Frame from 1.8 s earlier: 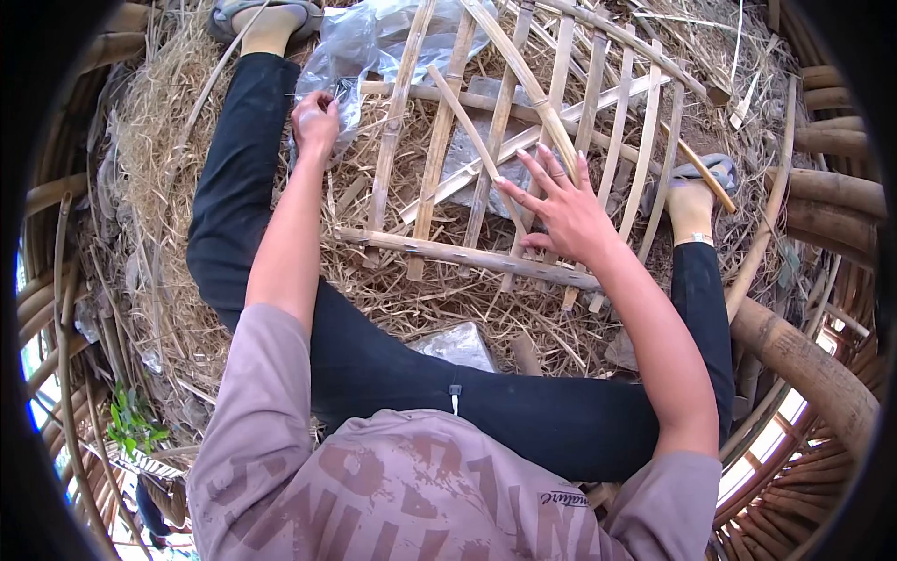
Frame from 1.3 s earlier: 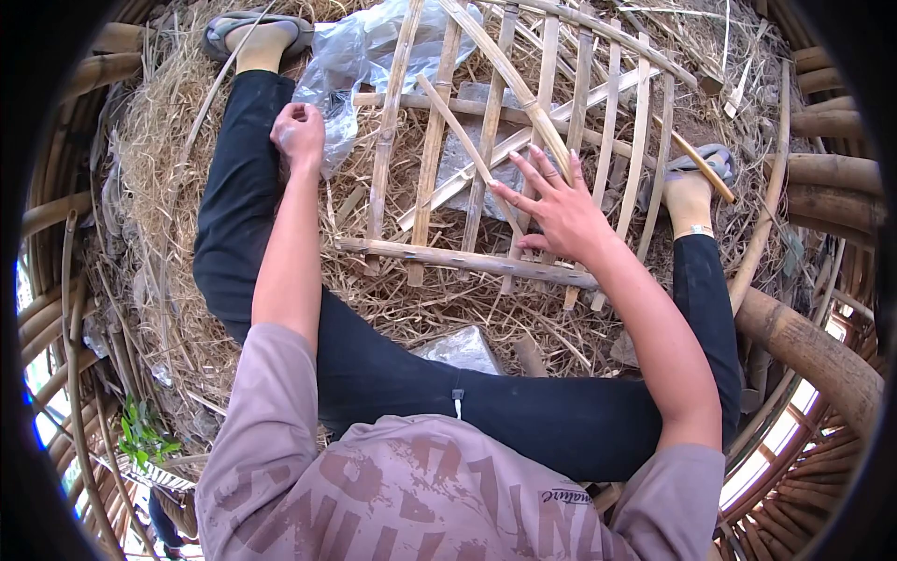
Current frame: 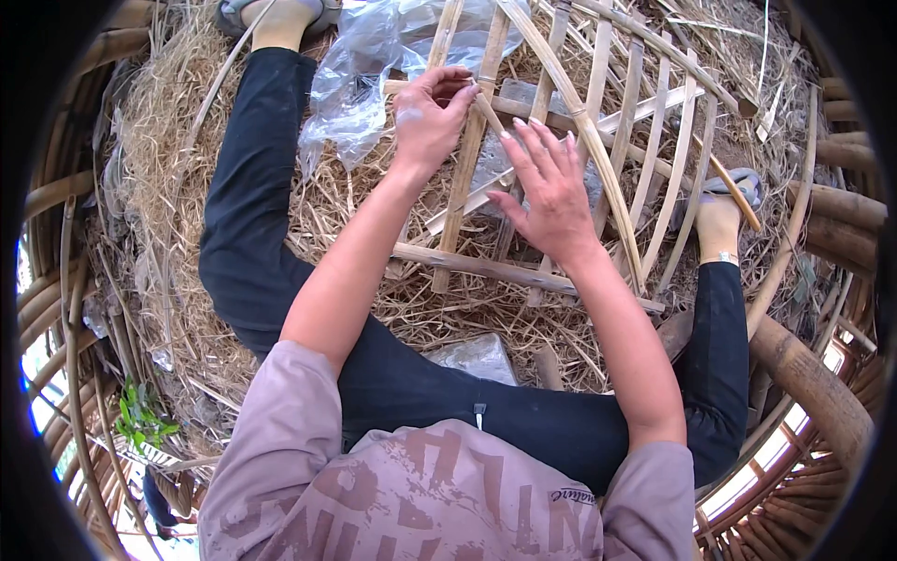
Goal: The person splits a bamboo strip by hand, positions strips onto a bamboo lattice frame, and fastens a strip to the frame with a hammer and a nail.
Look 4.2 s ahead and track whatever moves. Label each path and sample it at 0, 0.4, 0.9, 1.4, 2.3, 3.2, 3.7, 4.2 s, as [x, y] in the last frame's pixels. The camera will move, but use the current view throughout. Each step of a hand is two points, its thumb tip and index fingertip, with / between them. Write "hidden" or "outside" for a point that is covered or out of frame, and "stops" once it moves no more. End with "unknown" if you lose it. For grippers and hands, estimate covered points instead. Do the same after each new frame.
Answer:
wooden-handled hammer: [722, 173] [722, 173] [722, 173] [719, 168] [745, 176] [736, 152] stops
small metal nail: [474, 86] [447, 67] [403, 60] [390, 65] [438, 70] hidden hidden hidden
left hand: [476, 85]/[469, 77] [447, 67]/[441, 59] [398, 59]/[394, 55] [382, 62]/[378, 58] [433, 67]/[426, 62] [408, 20]/[393, 25] [433, 22]/[413, 22] [435, 8]/[419, 6]
right hand: [494, 191]/[506, 137] [583, 143]/[613, 119] [716, 169]/[724, 181] [745, 179]/[745, 185] [755, 187]/[758, 188] [727, 146]/[714, 152] [731, 142]/[719, 147] [736, 134]/[725, 139]

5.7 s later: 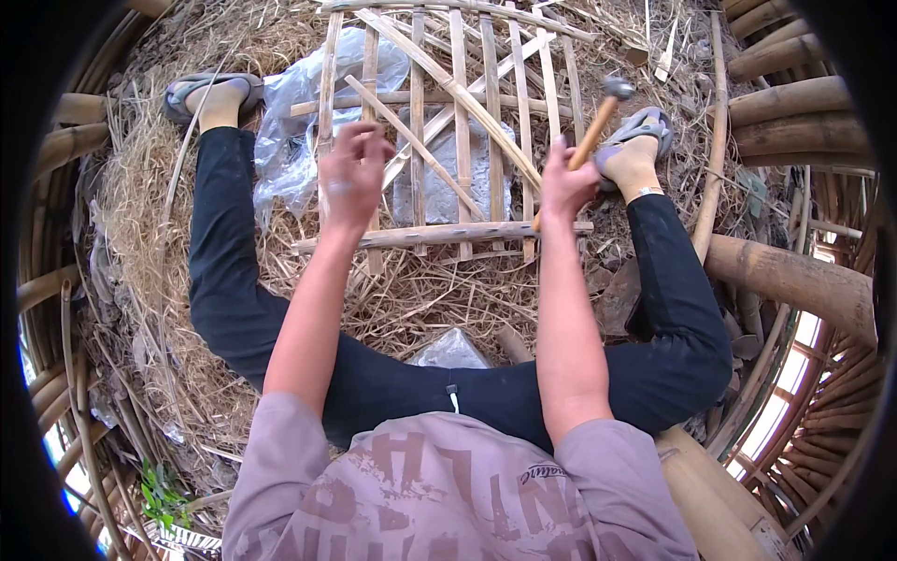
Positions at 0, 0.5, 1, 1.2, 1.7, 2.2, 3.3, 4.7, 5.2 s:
wooden-handled hammer: [589, 140] [514, 154] [502, 155] [502, 155] [500, 155] [498, 155] stops
left hand: [381, 132]/[376, 127] [430, 99]/[430, 93] [424, 99]/[423, 94] [423, 97]/[420, 91] [417, 98]/[414, 93] [422, 101]/[418, 97] [456, 193]/[456, 184] [462, 202]/[464, 194] [460, 201]/[463, 194]
right hand: [556, 138]/[561, 156] [472, 193]/[511, 198] [465, 199]/[507, 200] [465, 198]/[507, 200] [465, 199]/[505, 199] [463, 203]/[504, 196] [464, 202]/[508, 190] [470, 212]/[504, 193] [471, 209]/[506, 192]

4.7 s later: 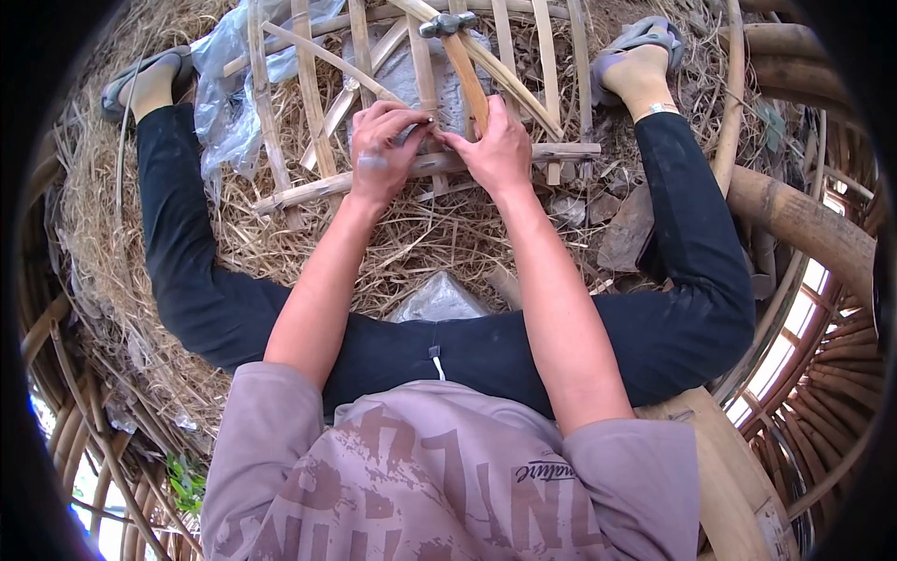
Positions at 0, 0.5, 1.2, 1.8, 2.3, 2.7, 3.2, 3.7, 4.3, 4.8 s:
wooden-handled hammer: [465, 73] [466, 75] [466, 76] [466, 75] [466, 75] [466, 74] [471, 74] [490, 121] [481, 159] [474, 168]
right hand: [441, 138]/[481, 112] [441, 135]/[483, 110] [439, 137]/[482, 112] [439, 136]/[481, 112] [442, 137]/[483, 112] [443, 136]/[483, 112] [446, 117]/[480, 117] [490, 171]/[493, 163] [480, 179]/[488, 165] [472, 186]/[480, 172]

